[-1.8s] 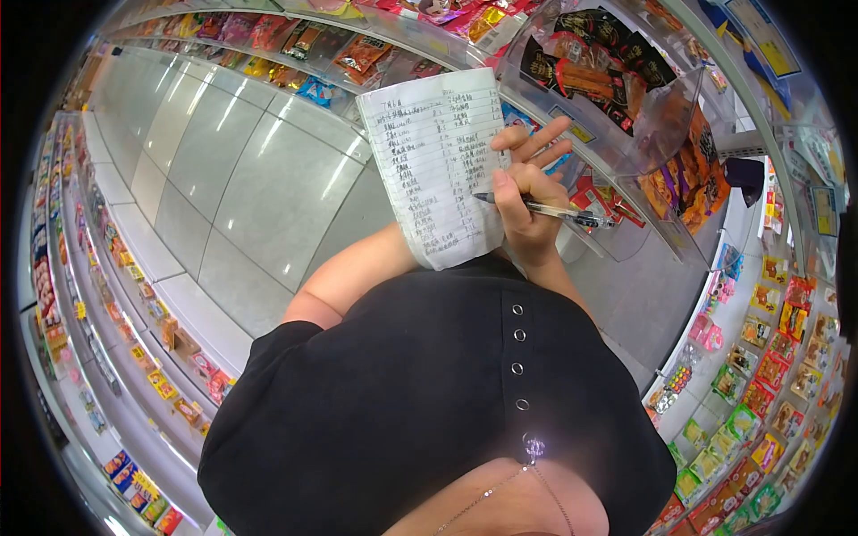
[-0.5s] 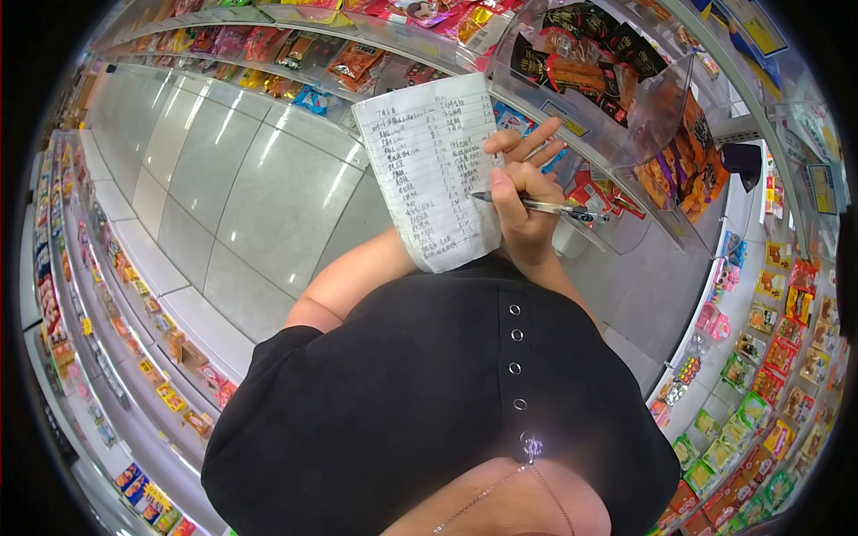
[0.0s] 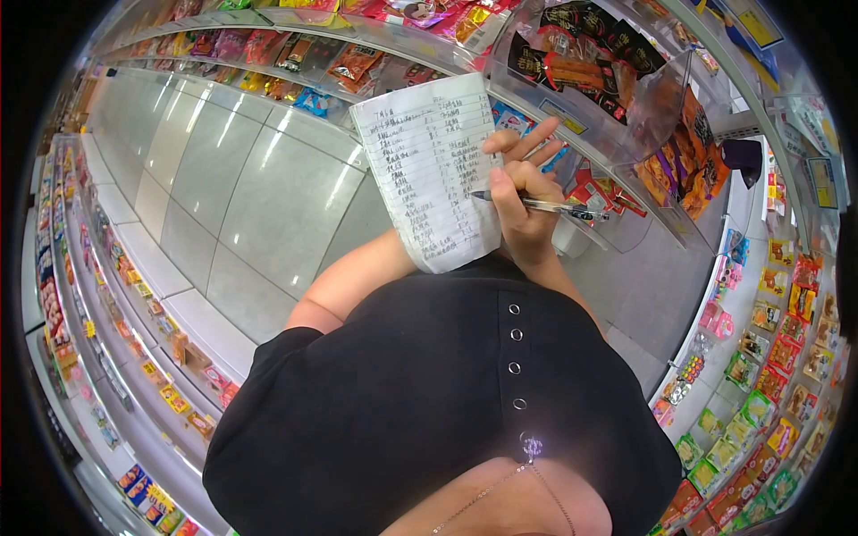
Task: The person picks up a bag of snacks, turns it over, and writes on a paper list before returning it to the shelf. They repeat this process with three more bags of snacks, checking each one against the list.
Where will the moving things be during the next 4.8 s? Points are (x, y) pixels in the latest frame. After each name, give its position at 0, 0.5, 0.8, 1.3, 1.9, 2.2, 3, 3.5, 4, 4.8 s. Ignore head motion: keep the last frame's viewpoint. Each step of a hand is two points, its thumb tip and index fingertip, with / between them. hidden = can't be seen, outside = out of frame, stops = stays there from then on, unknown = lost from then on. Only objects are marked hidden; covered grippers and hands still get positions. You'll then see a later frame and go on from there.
handwritten paper list: (430, 172) (430, 170) (429, 171) (442, 166) (436, 168) (434, 169) (433, 173) (433, 179) (434, 180) (444, 183)
black and clear pen: (540, 205) (540, 205) (538, 205) (546, 203) (548, 201) (546, 200) (544, 202) (544, 211) (546, 211) (570, 211)
left hand: (479, 135)/(534, 138) (480, 131)/(534, 135) (486, 132)/(532, 141) (491, 133)/(518, 143) (481, 126)/(518, 135) (481, 129)/(522, 134) (472, 130)/(524, 129) (475, 137)/(524, 135) (473, 138)/(525, 137) (492, 144)/(515, 160)
right hand: (495, 174)/(505, 199) (496, 174)/(507, 200) (495, 179)/(505, 204) (502, 176)/(514, 198) (502, 173)/(511, 195) (501, 172)/(509, 198) (502, 172)/(510, 201) (504, 181)/(511, 209) (505, 180)/(509, 207) (530, 179)/(532, 202)

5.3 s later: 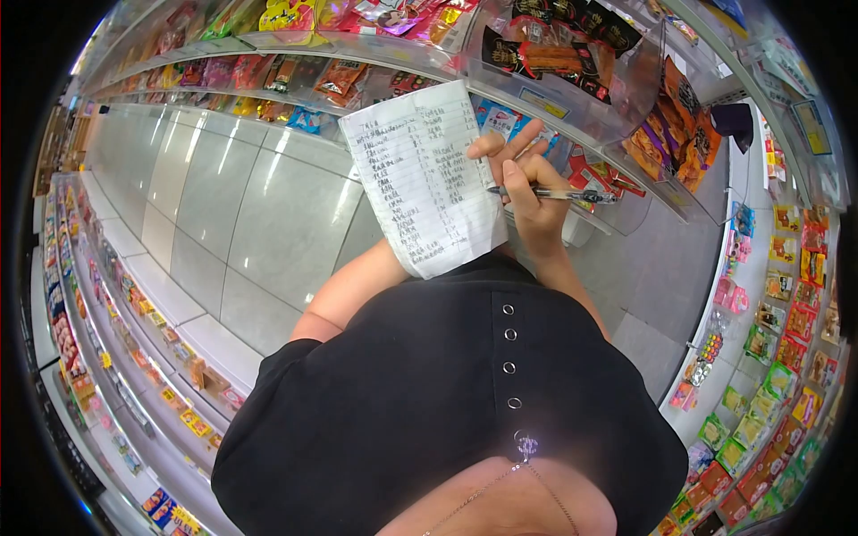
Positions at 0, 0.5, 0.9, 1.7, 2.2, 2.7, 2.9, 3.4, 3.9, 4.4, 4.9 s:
handwritten paper list: (424, 180) (422, 179) (422, 179) (428, 174) (472, 162) (522, 171) (526, 172) (511, 173) (513, 182) (520, 180) (519, 150)
black and clear pen: (552, 193) (551, 191) (555, 194) (580, 195) (551, 214) (592, 236) (597, 240) (589, 244) (587, 254) (595, 252) (577, 216)
black snack packet with orange sticks: (547, 59) (547, 59) (547, 59) (547, 59) (547, 59) (566, 58) (553, 58) (561, 59) (575, 51) (564, 77) (564, 77)
left hand: (463, 133)/(498, 135) (461, 131)/(498, 129) (465, 132)/(484, 148) (470, 130)/(469, 159) (524, 132)/(547, 133) (566, 59)/(555, 40) (547, 75)/(541, 39) (556, 79)/(546, 43) (573, 60)/(561, 37) (598, 67)/(582, 47) (473, 105)/(495, 106)
right hand: (509, 166)/(516, 191) (508, 167)/(515, 191) (514, 167)/(518, 190) (563, 163)/(549, 160) (528, 193)/(515, 201) (572, 201)/(564, 191) (578, 205)/(570, 195) (567, 210)/(562, 196) (568, 220)/(562, 208) (574, 218)/(565, 209) (549, 189)/(540, 181)

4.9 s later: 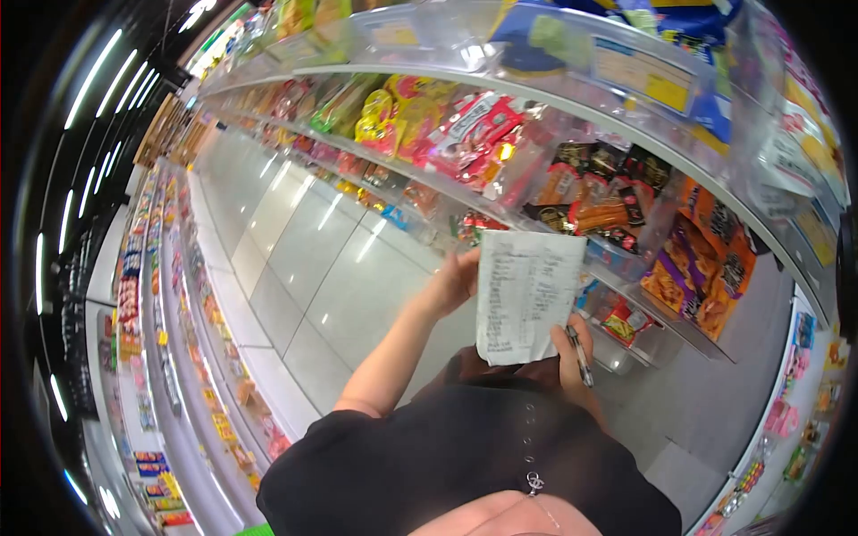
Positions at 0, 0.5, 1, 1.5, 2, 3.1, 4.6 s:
handwritten paper list: (526, 295) (439, 270) (425, 276) (441, 278) (364, 278) (355, 258) (330, 306)
black and clear pen: (578, 354) (480, 311) (449, 331) (483, 322) (401, 262) (378, 259) (352, 310)
red and white snack bag with cartoon figure: (476, 131) (476, 131) (477, 122) (363, 175) (288, 245) (266, 270) (302, 267)
left hand: (477, 260)/(507, 256) (398, 162)/(402, 157) (474, 141)/(467, 104) (357, 154)/(360, 151) (279, 229)/(277, 240) (259, 251)/(257, 264) (274, 255)/(279, 257)
right hand: (554, 328)/(551, 320) (462, 283)/(466, 277) (441, 299)/(449, 294) (467, 298)/(474, 287) (378, 252)/(381, 244) (367, 255)/(366, 250) (342, 279)/(327, 274)

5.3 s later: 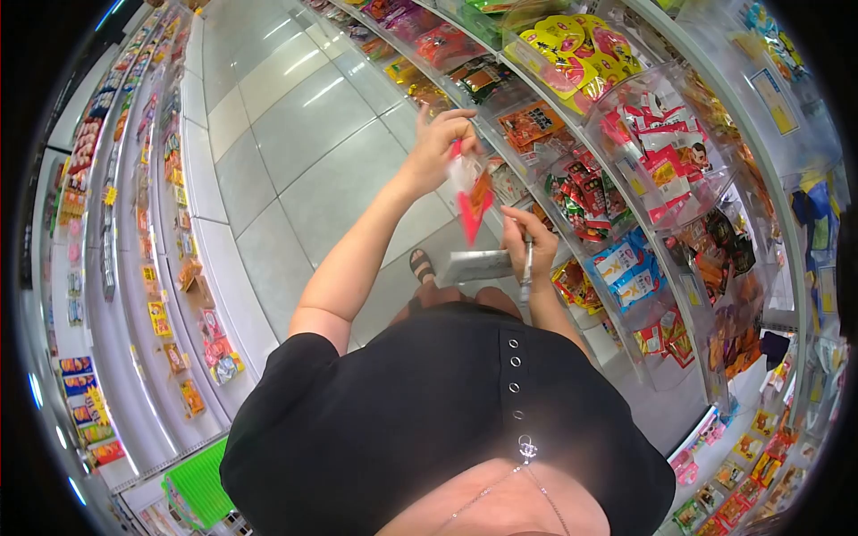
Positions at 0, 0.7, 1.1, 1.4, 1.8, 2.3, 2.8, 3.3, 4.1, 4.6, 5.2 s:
handwritten paper list: (476, 265) (492, 296) (506, 306) (508, 311) (510, 314) (513, 312) (534, 313) (537, 358) (554, 371) stops
black and clear pen: (527, 265) hidden hidden hidden hidden hidden (617, 267) (653, 333) (673, 351) stops
red and white snack bag with cartoon figure: (469, 190) (497, 198) (514, 198) (515, 205) (517, 205) (522, 194) (523, 194) (541, 252) (574, 275) (578, 274) (569, 276)
left hand: (468, 147)/(464, 154) (451, 149)/(453, 133) (454, 200)/(464, 201) (453, 202)/(468, 205) (458, 203)/(472, 204) (455, 200)/(467, 195) (465, 167)/(476, 162) (518, 239)/(529, 164) (550, 275)/(557, 186) (549, 265)/(550, 179) (535, 264)/(553, 173)
right hand: (507, 220)/(504, 207) (530, 224)/(527, 241) (545, 227)/(541, 254) (548, 234)/(545, 269) (554, 238)/(545, 251) (555, 234)/(540, 249) (558, 247)/(562, 198) (607, 270)/(599, 252) (633, 284)/(621, 273) (636, 290)/(626, 276) (628, 295)/(617, 272)

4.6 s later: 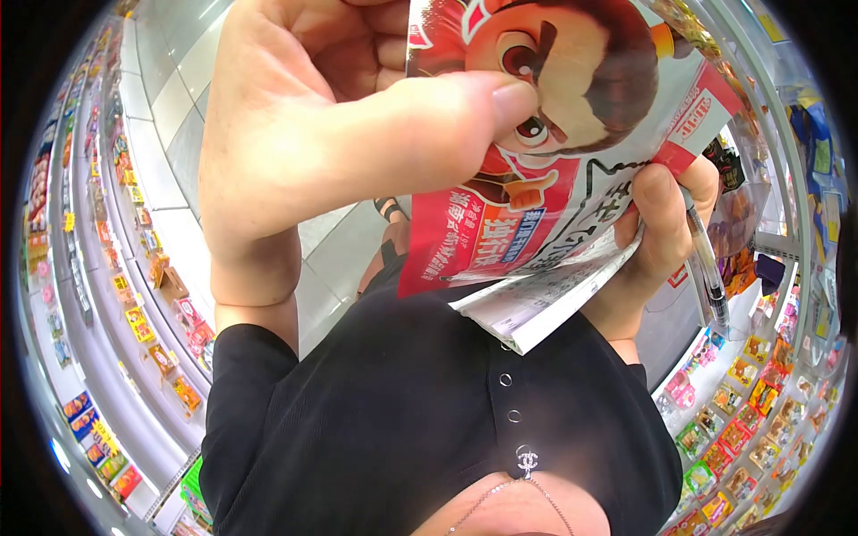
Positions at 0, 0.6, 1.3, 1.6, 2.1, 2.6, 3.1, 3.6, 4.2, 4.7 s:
handwritten paper list: (539, 297) (530, 301) (553, 288) (542, 220) (536, 224) (516, 234) (525, 311) (539, 308) (547, 310) (546, 297)
black and clear pen: (704, 259) (699, 261) (690, 227) (611, 112) (635, 151) (624, 159) (695, 330) (698, 327) (704, 329) (701, 318)
red and white snack bag with cartoon figure: (552, 147) (538, 150) (511, 118) (373, 93) (459, 79) (475, 40) (661, 116) (680, 114) (688, 112) (685, 99)
left hand: (497, 121)/(479, 5) (465, 112)/outside (379, 10)/outside (429, 74)/(432, 85) (374, 72)/(452, 82) (420, 72)/(433, 56) (647, 190)/(636, 77) (667, 187)/(640, 89) (673, 184)/(648, 96) (670, 172)/(662, 94)
right hand: (642, 174)/(622, 160) (632, 181)/(608, 154) (618, 165)/(605, 114) (538, 102)/(516, 74) (559, 99)/(542, 96) (564, 106)/(559, 126) (656, 187)/(640, 195) (658, 197)/(637, 214) (657, 203)/(633, 234) (653, 194)/(627, 237)

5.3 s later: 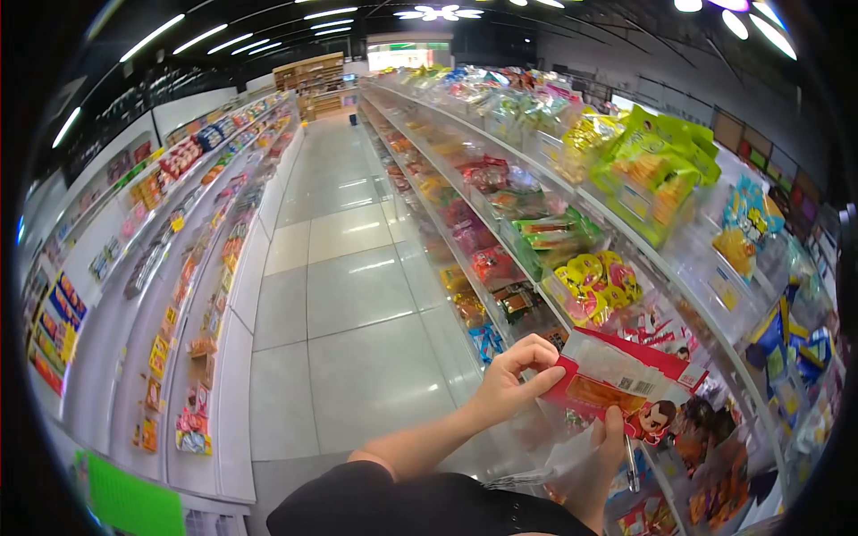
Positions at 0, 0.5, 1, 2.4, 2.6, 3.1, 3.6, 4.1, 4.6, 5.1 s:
handwritten paper list: (563, 462) (558, 457) (536, 463) (549, 484) (551, 477) (556, 474) (527, 474) (531, 476) (534, 474) (540, 475)
black and clear pen: (630, 462) (624, 454) hidden (637, 482) (636, 480) (635, 479) (584, 470) (592, 483) (597, 485) (602, 482)
red and white snack bag with cartoon figure: (621, 385) (608, 379) (593, 376) (617, 399) (613, 392) (619, 394) (492, 371) (484, 375) (487, 372) (502, 379)
left hand: (558, 375)/(559, 365) (551, 361)/(554, 354) (549, 362)/(549, 353) (579, 385)/(570, 350) (577, 385)/(566, 348) (593, 401)/(589, 366) (550, 338)/(566, 346) (554, 350)/(574, 365) (569, 355)/(578, 368) (575, 347)/(579, 347)
right hand: (614, 406)/(616, 407) (605, 401)/(608, 395) (588, 407)/(590, 399) (622, 439)/(609, 441) (624, 435)/(613, 431) (631, 423)/(629, 408) (537, 463)/(559, 426) (569, 449)/(584, 431) (588, 441)/(594, 432) (594, 439)/(602, 429)

